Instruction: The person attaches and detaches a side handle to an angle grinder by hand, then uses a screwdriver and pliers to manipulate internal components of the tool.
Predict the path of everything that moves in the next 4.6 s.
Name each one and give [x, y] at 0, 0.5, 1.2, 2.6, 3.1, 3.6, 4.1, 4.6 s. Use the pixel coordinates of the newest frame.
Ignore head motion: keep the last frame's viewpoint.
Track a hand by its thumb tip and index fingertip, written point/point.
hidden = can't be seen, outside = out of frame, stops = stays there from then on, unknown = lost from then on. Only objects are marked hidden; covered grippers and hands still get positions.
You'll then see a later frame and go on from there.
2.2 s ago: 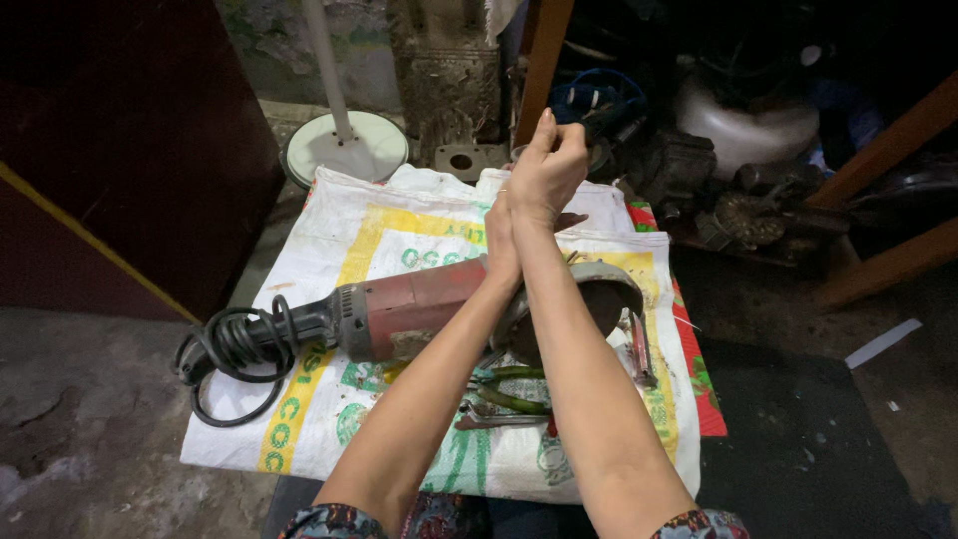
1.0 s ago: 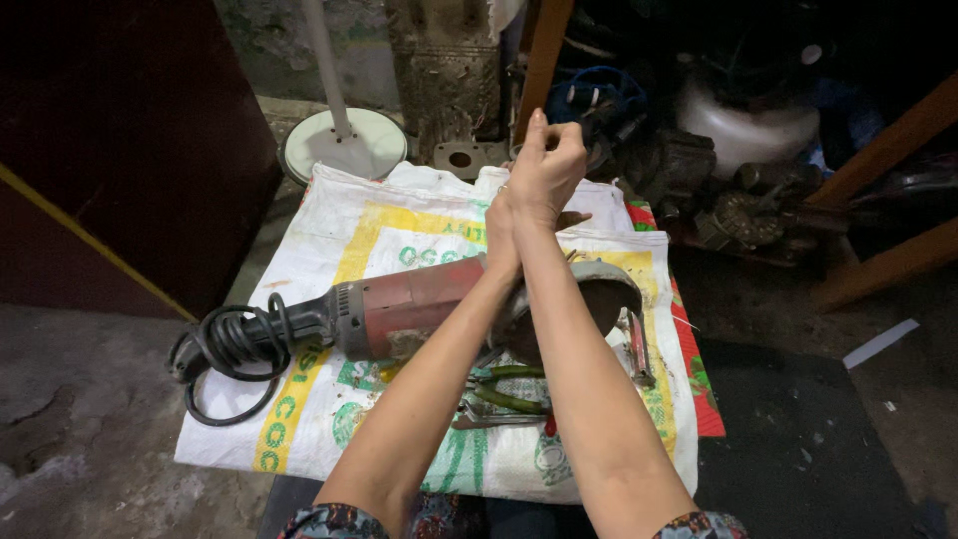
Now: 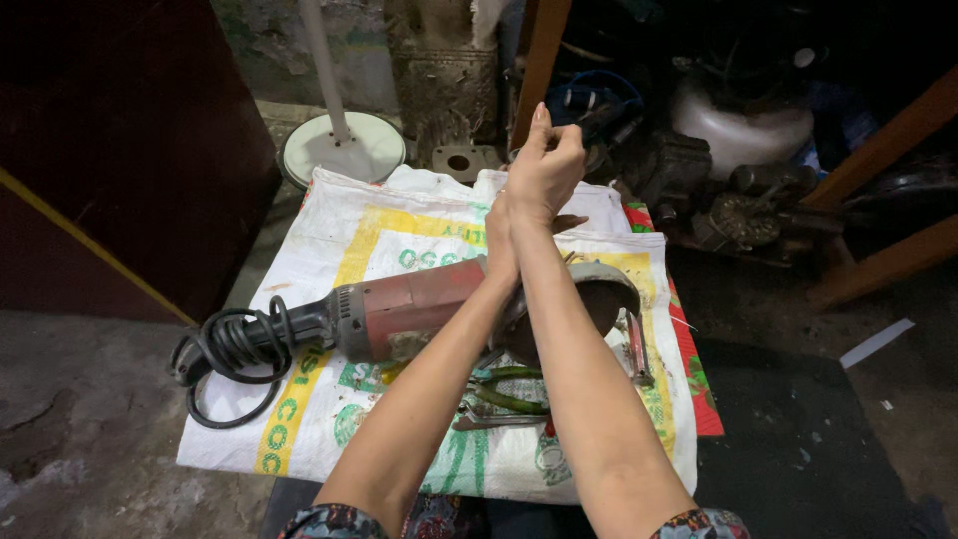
left hand: [526, 198]/[519, 190] [546, 246]/[539, 197] [544, 235]/[544, 215] [543, 210]/[527, 198] [540, 245]/[542, 220] [538, 204]/[530, 196] [548, 247]/[538, 199] [551, 204]/[508, 180]
right hand: [542, 104]/[539, 141] [523, 107]/[509, 145] [541, 102]/[516, 135] [538, 114]/[534, 144] [530, 115]/[508, 147] [548, 112]/[541, 146] [521, 116]/[506, 153] [534, 116]/[518, 150]

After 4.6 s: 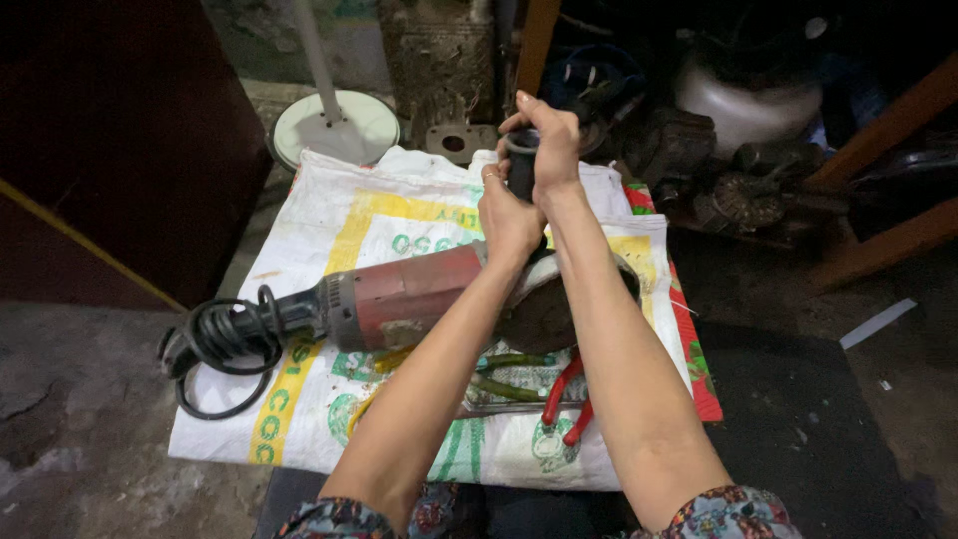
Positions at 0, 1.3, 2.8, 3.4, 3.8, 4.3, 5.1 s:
left hand: [548, 187]/[503, 162] [553, 198]/[503, 158] [549, 196]/[519, 172] [556, 196]/[520, 188] [557, 205]/[544, 194] [552, 213]/[542, 199] [538, 242]/[539, 183]
right hand: [528, 94]/[512, 130] [534, 87]/[507, 127] [531, 93]/[509, 135] [517, 84]/[501, 124] [522, 77]/[522, 117] [521, 78]/[525, 118] [512, 130]/[508, 150]

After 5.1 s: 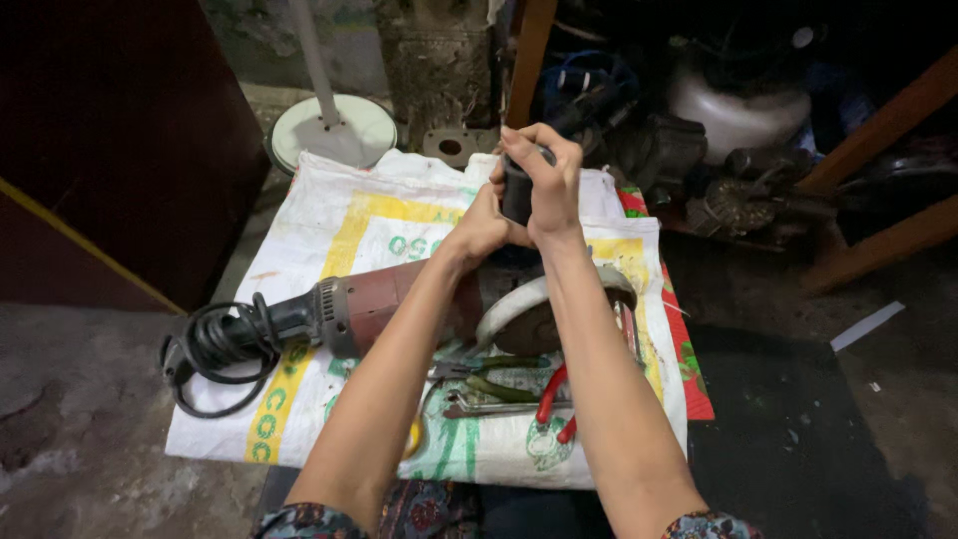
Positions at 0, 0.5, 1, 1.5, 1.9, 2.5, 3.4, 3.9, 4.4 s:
red angle grinder: [397, 307] [400, 313] [402, 312] [392, 262] [393, 283] [389, 291] [407, 310] stops
black side handle: [519, 195] [530, 237] [526, 232] [513, 192] [547, 265] [551, 294] [556, 367] [549, 366] [541, 365]
left hand: [536, 242]/[537, 184] [544, 282]/[548, 220] [561, 246]/[525, 191] [533, 194]/[495, 136] [535, 247]/[521, 196] [531, 287]/[509, 183] [466, 317]/[465, 225] [456, 318]/[454, 257] [450, 307]/[449, 244]
right hand: [510, 131]/[506, 150] [523, 202]/[517, 191] [576, 163]/[508, 199] [536, 134]/[488, 167] [582, 232]/[526, 254] [573, 268]/[546, 262] [534, 325]/[530, 307] [534, 338]/[516, 339] [532, 362]/[510, 347]

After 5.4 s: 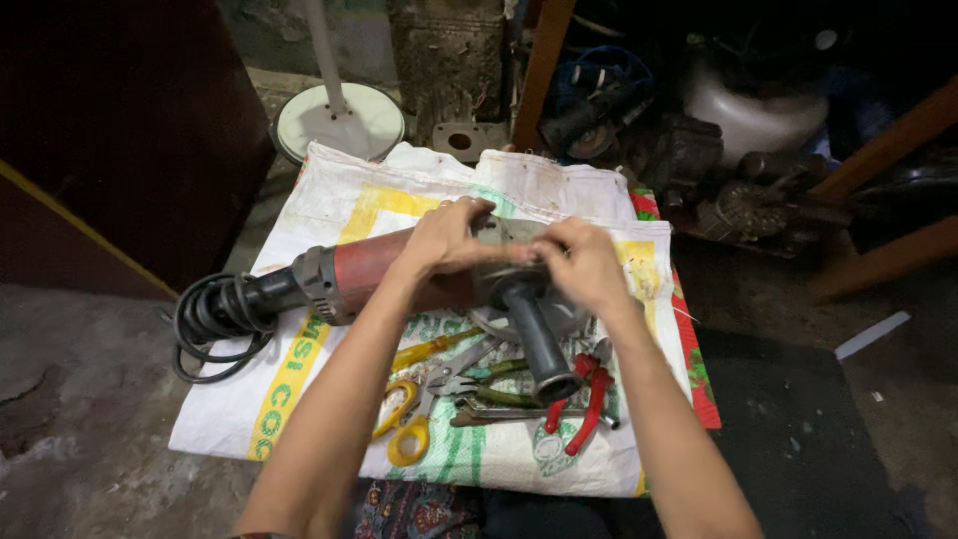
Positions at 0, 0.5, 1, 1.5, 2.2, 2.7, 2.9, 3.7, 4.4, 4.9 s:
left hand: [514, 251]/[484, 212] [487, 200]/[473, 210] [489, 200]/[472, 208] [492, 202]/[474, 210] stops

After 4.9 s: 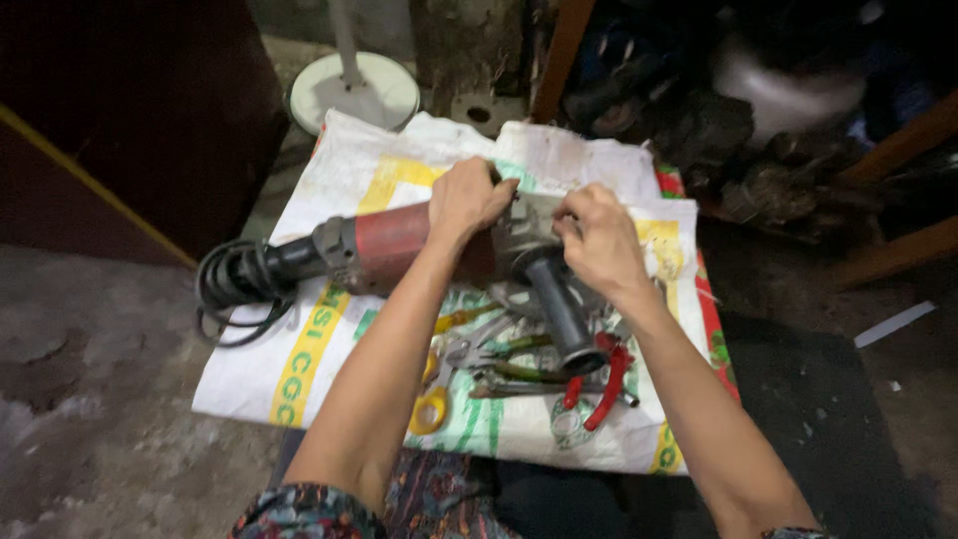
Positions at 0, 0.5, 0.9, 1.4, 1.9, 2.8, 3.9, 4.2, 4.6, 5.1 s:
green-handled pliers: [512, 358] [512, 358] [488, 360] [485, 301] [550, 239] [575, 189] [582, 198] stops
left hand: [516, 185]/[495, 190] [517, 186]/[501, 186] [514, 186]/[500, 187] [508, 178]/[503, 177] [556, 271]/[542, 191] [530, 119]/[561, 188] [573, 189]/[562, 193] stops
right hand: [556, 220]/[559, 214] [448, 375]/[439, 349] [483, 391]/[480, 351] [463, 320]/[466, 291] [551, 199]/[545, 210] [585, 178]/[599, 152] [630, 180]/[640, 164] [632, 182]/[640, 165] [626, 182]/[638, 165] [633, 189]/[644, 171]

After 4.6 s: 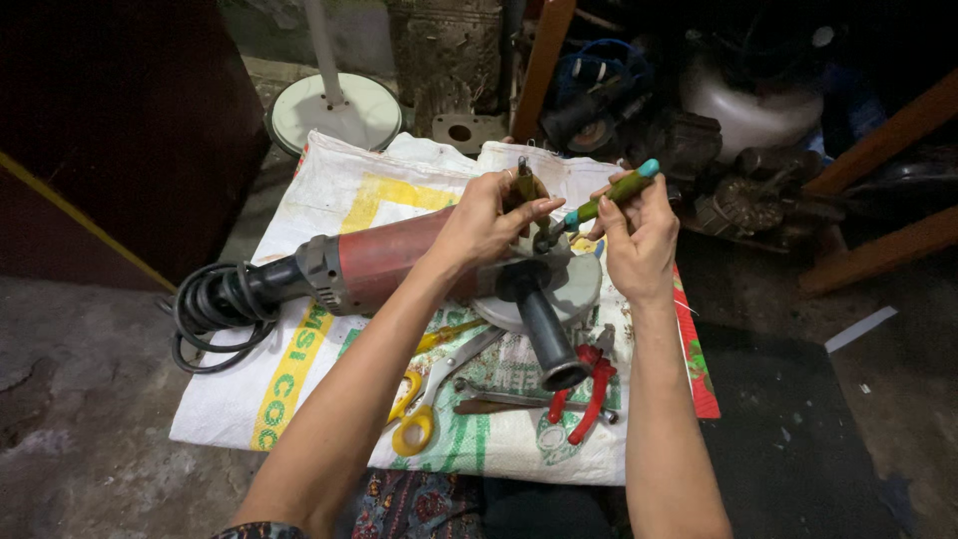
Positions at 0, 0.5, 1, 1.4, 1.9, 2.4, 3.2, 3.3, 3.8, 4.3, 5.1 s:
green-handled pliers: [558, 216] [558, 219] [563, 222] [567, 225] [569, 226] [560, 225] [561, 228] [560, 227] [565, 230] [571, 231] [571, 213]
left hand: [554, 204]/[540, 210] [551, 204]/[540, 211] [554, 211]/[540, 210] [553, 194]/[583, 179] [539, 210]/[548, 220] [535, 199]/[542, 197] [556, 195]/[560, 197] [551, 198]/[557, 201] [544, 203]/[554, 212] [544, 212]/[555, 221] [562, 222]/[577, 186]
right hand: [604, 197]/[614, 180] [610, 203]/[620, 187] [702, 151]/[661, 194] [691, 153]/[656, 202] [664, 134]/[647, 192] [653, 139]/[635, 194] [695, 174]/[656, 224] [695, 172]/[657, 225] [684, 147]/[654, 200] [672, 139]/[651, 194] [632, 108]/[632, 161]

